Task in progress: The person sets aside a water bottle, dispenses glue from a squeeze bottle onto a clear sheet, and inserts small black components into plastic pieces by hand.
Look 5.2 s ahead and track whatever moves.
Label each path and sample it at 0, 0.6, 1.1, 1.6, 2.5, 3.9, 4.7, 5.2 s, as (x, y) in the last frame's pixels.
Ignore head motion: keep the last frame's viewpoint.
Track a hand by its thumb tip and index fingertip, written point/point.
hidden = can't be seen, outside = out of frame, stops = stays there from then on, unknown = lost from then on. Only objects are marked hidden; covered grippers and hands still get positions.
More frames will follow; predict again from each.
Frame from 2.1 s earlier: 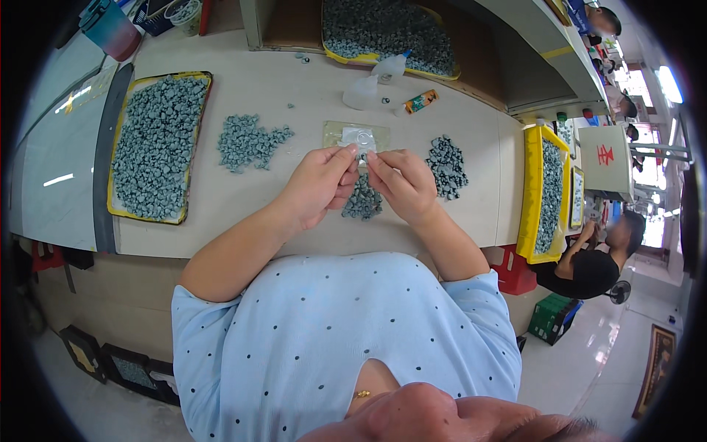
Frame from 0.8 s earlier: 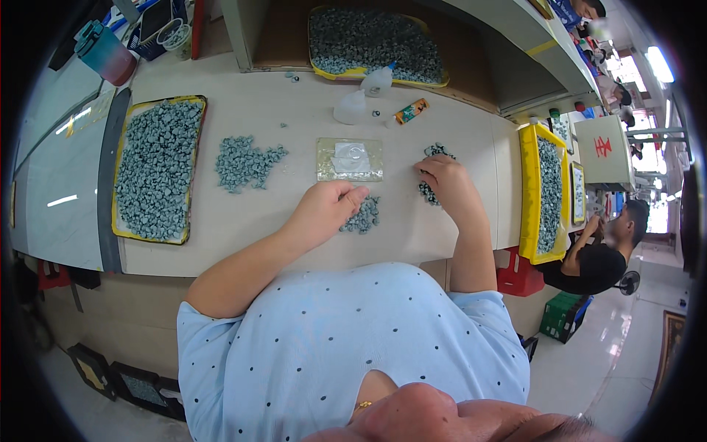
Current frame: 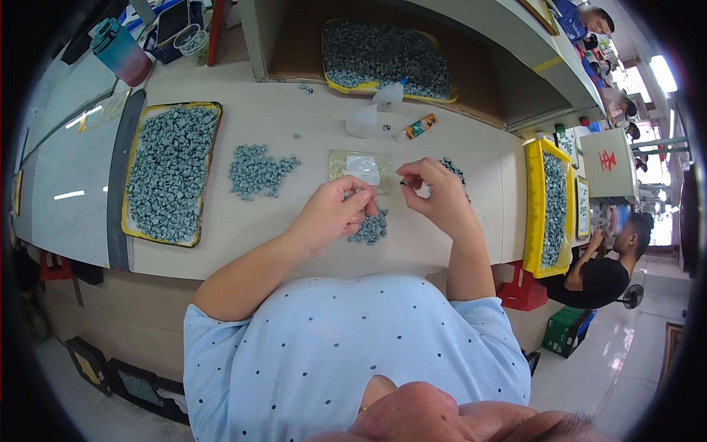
small grey plastic piece with black insert: (402, 182) (383, 169) (376, 167) (371, 172) (357, 185) hidden hidden hidden
small grey plastic piece with black insert: hidden hidden hidden hidden hidden (384, 195) (366, 192) (368, 193)
left hand: (368, 195)/(373, 197) (366, 180)/(372, 180) (360, 171)/(365, 170) (352, 169)/(353, 180) (352, 176)/(355, 189) (369, 199)/(375, 198) (367, 197)/(372, 201) (358, 195)/(367, 197)
right hand: (407, 190)/(406, 177) (391, 175)/(386, 162) (391, 185)/(383, 168) (375, 183)/(375, 172) (360, 195)/(362, 187) (388, 200)/(385, 190) (375, 201)/(370, 188) (376, 199)/(370, 187)

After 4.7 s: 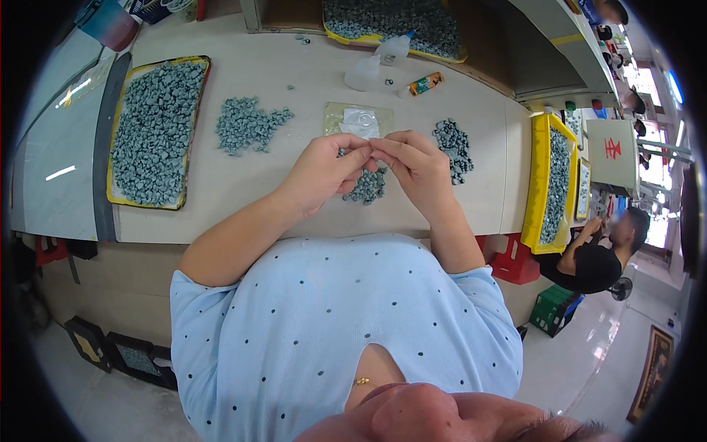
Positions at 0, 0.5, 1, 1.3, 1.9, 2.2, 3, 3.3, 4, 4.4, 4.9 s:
small grey plastic piece with black insert: (370, 144) (372, 145) (370, 139) (370, 136) (368, 129) (365, 133) (356, 144) hidden hidden hidden hidden
left hand: (370, 149)/(376, 154) (360, 147)/(370, 150) (348, 141)/(353, 135) (344, 136)/(347, 132) (344, 130)/(349, 137) (344, 127)/(348, 142) (351, 133)/(353, 151) (356, 128)/(355, 152) (354, 153)/(360, 144) (353, 149)/(358, 142) (345, 138)/(347, 134)
right hand: (380, 155)/(376, 139) (381, 153)/(375, 137) (374, 141)/(366, 123) (374, 140)/(364, 122) (374, 133)/(371, 131) (371, 138)/(372, 132) (360, 151)/(362, 146) (376, 155)/(378, 148) (411, 147)/(407, 140) (432, 134)/(430, 127) (439, 138)/(437, 131)

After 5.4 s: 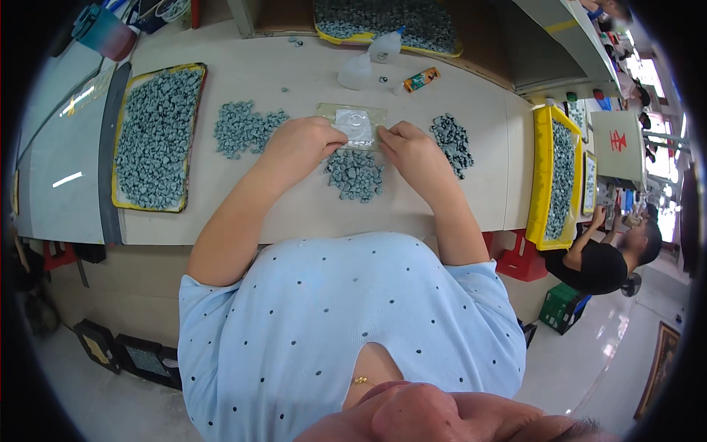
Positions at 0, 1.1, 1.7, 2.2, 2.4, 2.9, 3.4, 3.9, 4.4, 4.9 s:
small grey plastic piece with black insert: hidden hidden hidden (404, 139) (379, 149) (363, 140) (347, 127) (344, 124) (345, 138) (342, 141)
left hand: (336, 148)/(341, 141) (412, 143)/(411, 138) (382, 134)/(387, 127) (370, 138)/(379, 138) (372, 146)/(380, 152) (354, 139)/(356, 140) (320, 121)/(326, 142) (318, 122)/(325, 143) (334, 129)/(336, 155) (332, 135)/(339, 156)
right hand: (387, 145)/(383, 133) (446, 173)/(445, 163) (469, 149)/(465, 137) (409, 150)/(407, 135) (386, 155)/(386, 142) (372, 150)/(369, 137) (362, 143)/(351, 127) (357, 136)/(354, 123) (353, 147)/(352, 138) (346, 148)/(348, 144)

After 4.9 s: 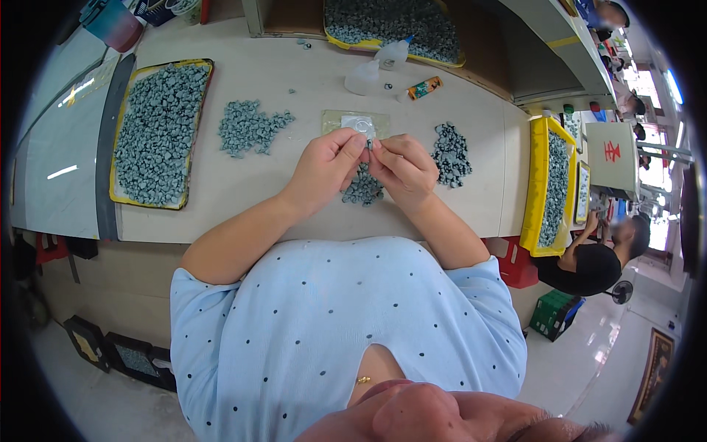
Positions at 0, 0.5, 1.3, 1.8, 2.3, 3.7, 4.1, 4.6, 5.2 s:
left hand: (360, 137)/(365, 157) (372, 166)/(361, 183) (360, 152)/(369, 159) (347, 161)/(354, 159) (347, 155)/(353, 154) (372, 149)/(372, 160) (371, 141)/(373, 154) (371, 140)/(374, 153) (371, 138)/(379, 149)
right hand: (372, 150)/(376, 145) (430, 123)/(428, 114) (420, 126)/(417, 118) (396, 157)/(376, 151) (389, 147)/(385, 137) (385, 155)/(384, 144) (386, 150)/(384, 139) stops

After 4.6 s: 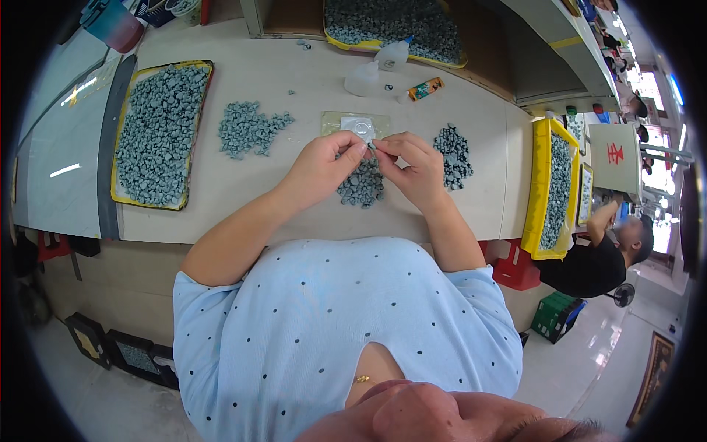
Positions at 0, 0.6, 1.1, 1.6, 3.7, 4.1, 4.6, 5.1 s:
small grey plastic piece with black insert: (371, 145) (373, 142) (376, 141) (374, 142) (376, 142) (381, 135) (372, 130) (368, 129)
left hand: (364, 145)/(367, 157) (364, 142)/(373, 153) (363, 143)/(368, 146) (368, 147)/(368, 153) (360, 138)/(365, 139) (360, 139)/(362, 141) (360, 135)/(355, 158) (358, 130)/(350, 157)

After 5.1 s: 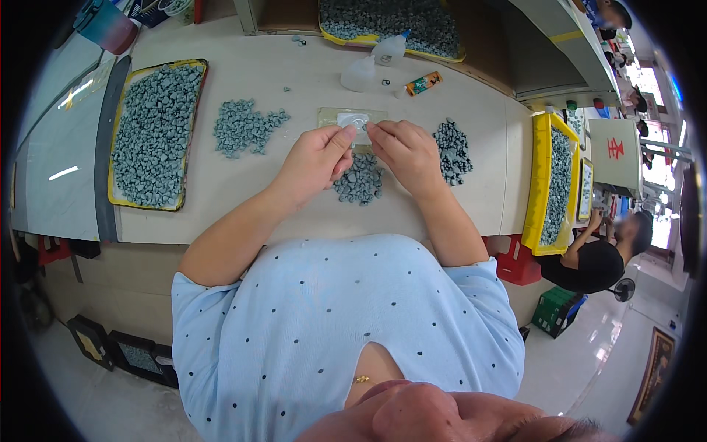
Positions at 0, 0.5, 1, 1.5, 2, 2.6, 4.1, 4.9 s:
small grey plastic piece with black insert: (365, 127) (375, 134) (364, 140) (360, 143) (360, 146) (363, 142) (444, 162) hidden
left hand: (353, 128)/(346, 157) (354, 123)/(355, 147) (355, 132)/(353, 157) (354, 134)/(352, 155) (354, 133)/(352, 155) (355, 129)/(352, 153) (437, 157)/(429, 177) (545, 292)/(523, 301)
right hand: (377, 141)/(373, 128) (380, 143)/(380, 133) (374, 147)/(372, 137) (369, 153)/(368, 143) (362, 151)/(368, 147) (367, 149)/(371, 142) (448, 177)/(461, 163) (610, 399)/(617, 409)

